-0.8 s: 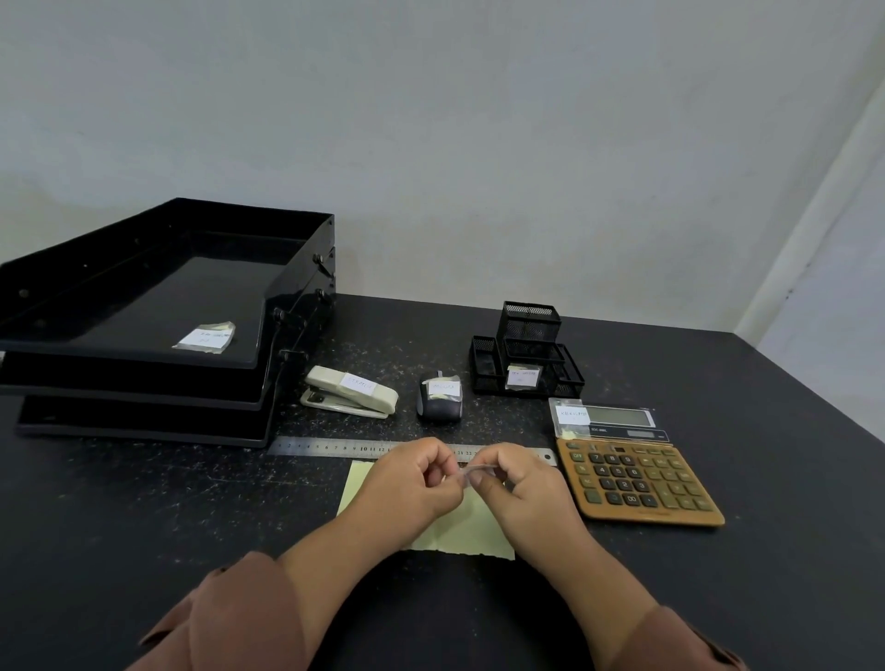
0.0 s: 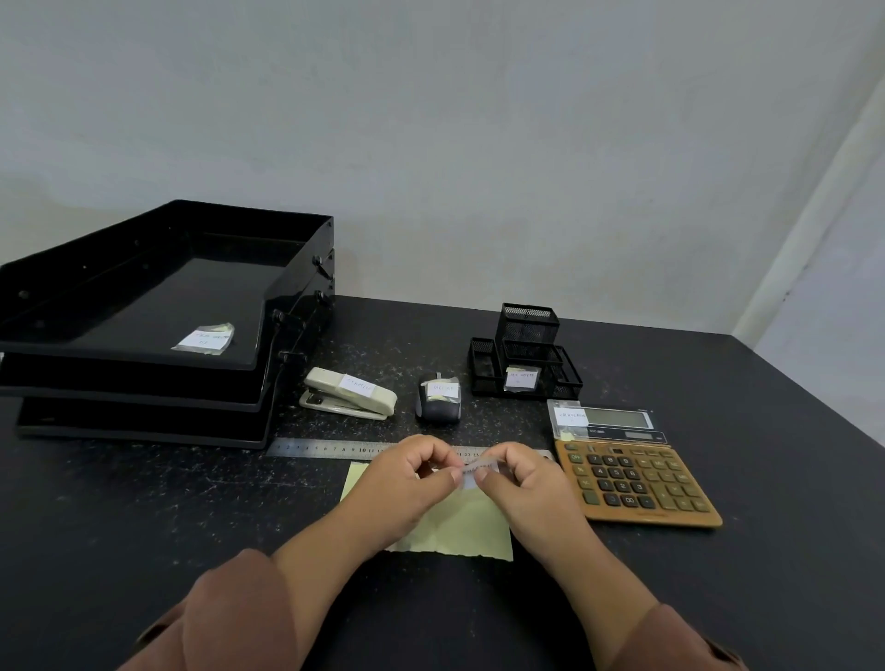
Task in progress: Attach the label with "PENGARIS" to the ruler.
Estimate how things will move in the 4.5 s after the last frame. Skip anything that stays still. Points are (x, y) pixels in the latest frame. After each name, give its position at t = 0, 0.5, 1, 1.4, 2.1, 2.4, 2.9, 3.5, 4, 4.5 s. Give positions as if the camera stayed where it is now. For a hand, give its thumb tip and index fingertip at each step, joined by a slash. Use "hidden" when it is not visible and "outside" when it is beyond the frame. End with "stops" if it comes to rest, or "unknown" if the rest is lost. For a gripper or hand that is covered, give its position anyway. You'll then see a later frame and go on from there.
white taped "PENGARIS" label: (474, 470) (473, 469) (478, 463) (449, 438) (422, 426) (419, 437) (417, 445) stops
left hand: (461, 468)/(466, 472) (468, 479)/(448, 481) (429, 432)/(430, 419) (436, 438)/(429, 440) (400, 420)/(405, 423) (396, 426)/(399, 431) (401, 430)/(396, 436) (392, 432)/(387, 433) (398, 435)/(402, 440) (393, 442)/(402, 436)
right hand: (473, 467)/(469, 474) (467, 470)/(469, 478) (477, 461)/(475, 468) (472, 444)/(466, 461) (447, 418)/(441, 424) (444, 430)/(434, 439) (445, 431)/(434, 441) (441, 433)/(437, 431) (433, 435)/(426, 440) (445, 436)/(430, 433)

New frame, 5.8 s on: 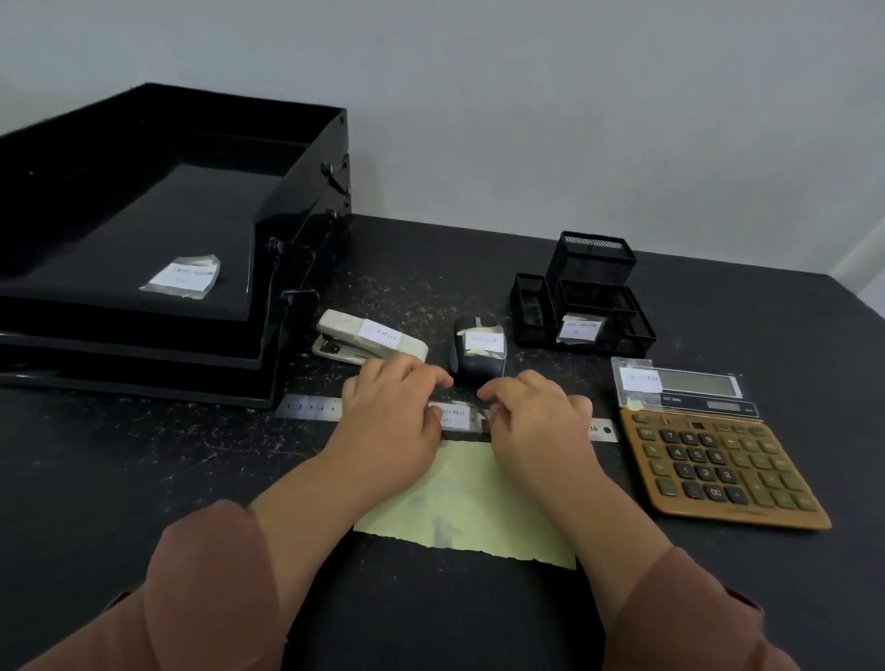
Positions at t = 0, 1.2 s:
left hand: (437, 403)/(452, 378) (451, 387)/(447, 342)
right hand: (497, 397)/(476, 384) (489, 362)/(494, 344)

